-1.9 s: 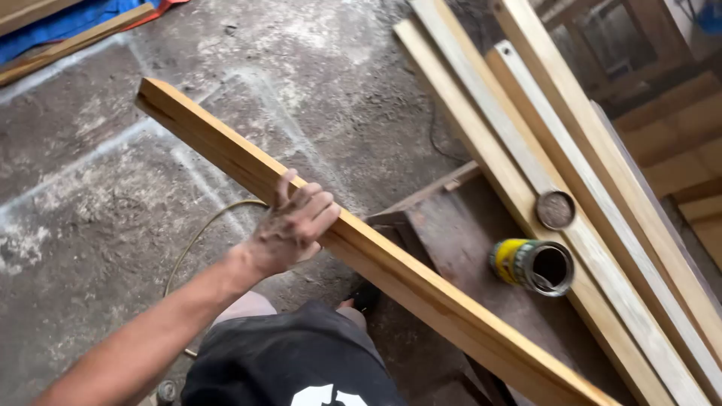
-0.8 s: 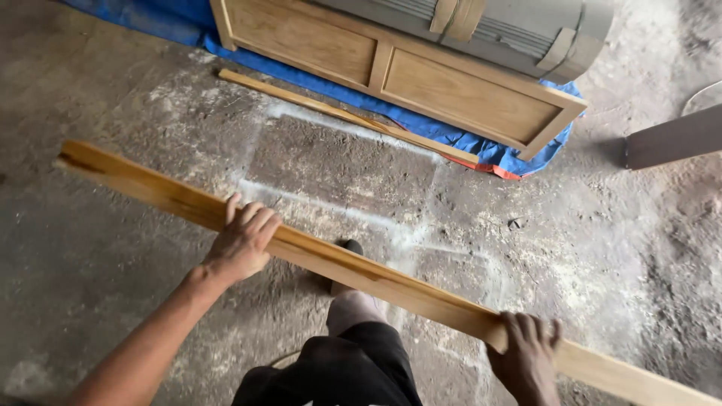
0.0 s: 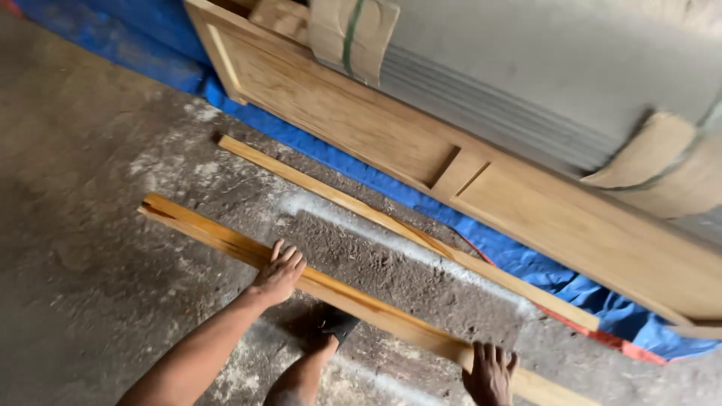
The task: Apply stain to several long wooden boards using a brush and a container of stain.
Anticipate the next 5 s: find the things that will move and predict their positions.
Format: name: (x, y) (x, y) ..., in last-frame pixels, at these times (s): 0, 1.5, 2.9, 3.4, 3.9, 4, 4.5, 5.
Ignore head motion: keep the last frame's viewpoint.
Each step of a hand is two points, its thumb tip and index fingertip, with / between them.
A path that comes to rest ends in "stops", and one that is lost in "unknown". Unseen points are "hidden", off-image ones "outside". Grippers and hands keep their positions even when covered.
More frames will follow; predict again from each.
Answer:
stained wooden board with dark streaks: (372, 312) (448, 334) hidden hidden hidden hidden hidden hidden
right hand: (464, 368)/(473, 340) outside unknown

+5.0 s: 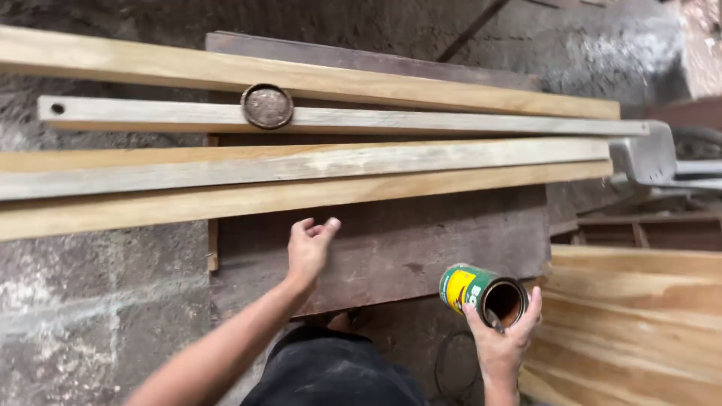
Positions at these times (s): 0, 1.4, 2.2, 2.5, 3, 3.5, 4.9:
long yellowish wooden board: (310, 195) (301, 207) (285, 244) (306, 244) (334, 239) (319, 220) hidden
green and yellow stain can: (483, 297) (420, 308) (499, 334) (500, 344) (457, 365) (402, 316) (344, 378)
small paintbrush: (494, 320) (463, 299) (521, 341) (514, 354) (474, 328) (441, 306) hidden
left hand: (337, 221)/(316, 211) (279, 221)/(273, 204) (347, 251)/(306, 245) (344, 252)/(331, 215) (338, 249)/(341, 234) (333, 243)/(334, 199) unknown
right hand: (467, 306)/(537, 289) (437, 295)/(495, 259) (492, 321)/(567, 309) (485, 333)/(558, 327) (462, 340)/(516, 321) (417, 298)/(467, 268) (339, 326)/(401, 279)

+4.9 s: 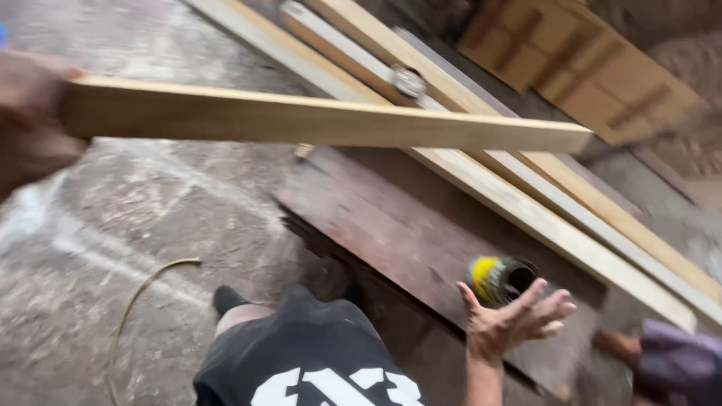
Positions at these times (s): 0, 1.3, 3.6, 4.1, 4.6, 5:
right hand: (459, 285)/(543, 281) (14, 218)/outside unknown

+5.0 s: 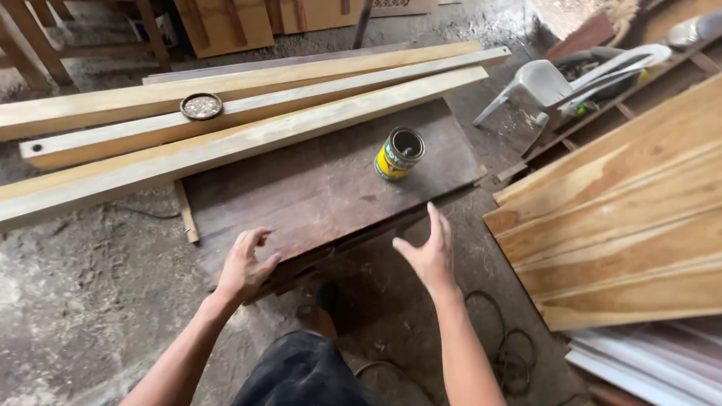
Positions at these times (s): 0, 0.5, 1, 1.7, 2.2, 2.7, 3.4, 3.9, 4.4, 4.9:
long pale wooden board: (254, 140) (296, 133) (307, 162) (313, 227) (291, 239) (333, 233) stops
green and yellow stain can: (398, 155) (415, 136) (451, 117) (421, 120) (336, 140) (332, 137) (353, 131) (291, 153) (281, 186) (367, 181)
small paintbrush: hidden (424, 147) (459, 133) (441, 127) (348, 144) (346, 131) (426, 137) (418, 192) (423, 180) (456, 166)
left hand: (277, 257)/(267, 232) (328, 144)/(302, 100) (330, 163)/(319, 141) (364, 199)/(364, 183) (309, 250)/(265, 225) (355, 174)/(307, 146) (368, 150)/(329, 122) (320, 167)/(270, 144) (313, 197)/(259, 180) (398, 191)/(352, 176)
right hand: (397, 244)/(434, 206) (407, 165)/(437, 112) (440, 144)/(473, 95) (419, 138)/(455, 93) (339, 160)/(345, 108) (339, 134)/(341, 127) (440, 135)/(439, 133) (432, 193)/(433, 187) (432, 180)/(432, 175) (466, 168)/(465, 163)

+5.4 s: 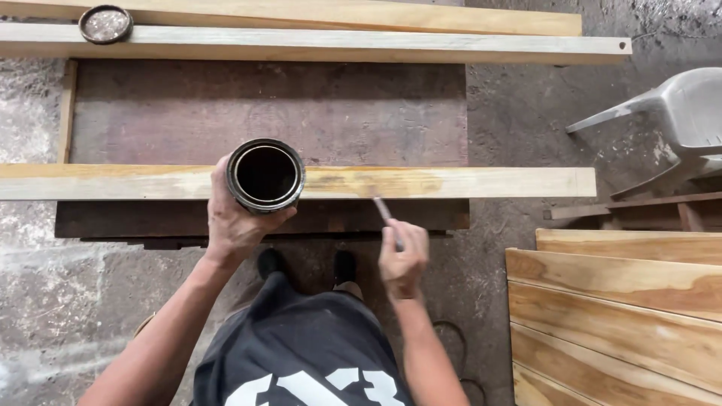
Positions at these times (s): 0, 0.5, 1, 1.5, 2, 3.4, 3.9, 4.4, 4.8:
green and yellow stain can: (265, 176) (320, 193) (335, 191) (336, 175) (324, 176) (312, 189) (315, 202) (316, 201) (318, 190)
small paintbrush: (387, 218) (438, 233) (386, 217) (484, 225) (528, 208) (556, 181) (600, 177) (564, 208) (444, 181)
left hand: (293, 210)/(241, 153) (330, 222)/(296, 156) (339, 222)/(316, 156) (351, 213)/(316, 145) (343, 215)/(306, 149) (328, 227)/(294, 160) (328, 238)/(298, 170) (327, 241)/(299, 169) (327, 228)/(301, 152)
right hand: (392, 228)/(395, 221) (447, 235)/(448, 228) (386, 221)/(388, 218) (489, 232)/(492, 225) (523, 214)/(524, 212) (565, 184)/(566, 183) (602, 177)/(605, 177) (564, 214)/(568, 210) (460, 187)/(460, 185)

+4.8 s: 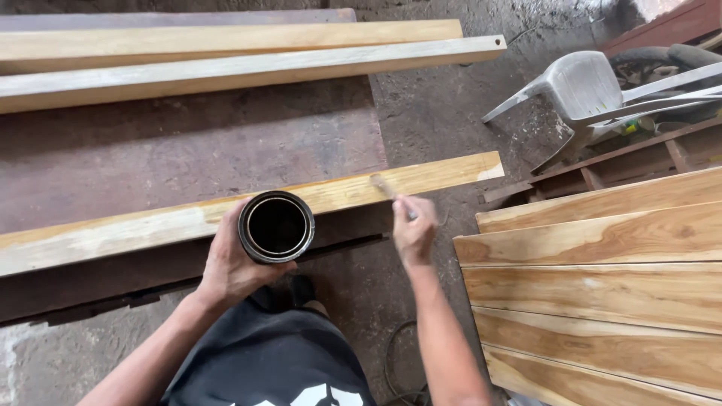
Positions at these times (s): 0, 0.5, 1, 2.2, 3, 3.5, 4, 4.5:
green and yellow stain can: (275, 228) (250, 221) (278, 218) (415, 204) (366, 207) (296, 242) (34, 398) outside
small paintbrush: (393, 196) (362, 225) (321, 232) (490, 215) (494, 214) (390, 221) (82, 387) outside
left hand: (290, 264)/(253, 195) (262, 252)/(223, 193) (281, 249)/(251, 188) (430, 237)/(401, 178) (385, 240)/(349, 185) (328, 262)/(268, 228) (89, 383)/outside outside
right hand: (407, 199)/(407, 198) (378, 228)/(377, 222) (316, 236)/(318, 229) (498, 219)/(500, 216) (505, 216)/(502, 214) (391, 224)/(392, 218) (91, 385)/(82, 377) outside

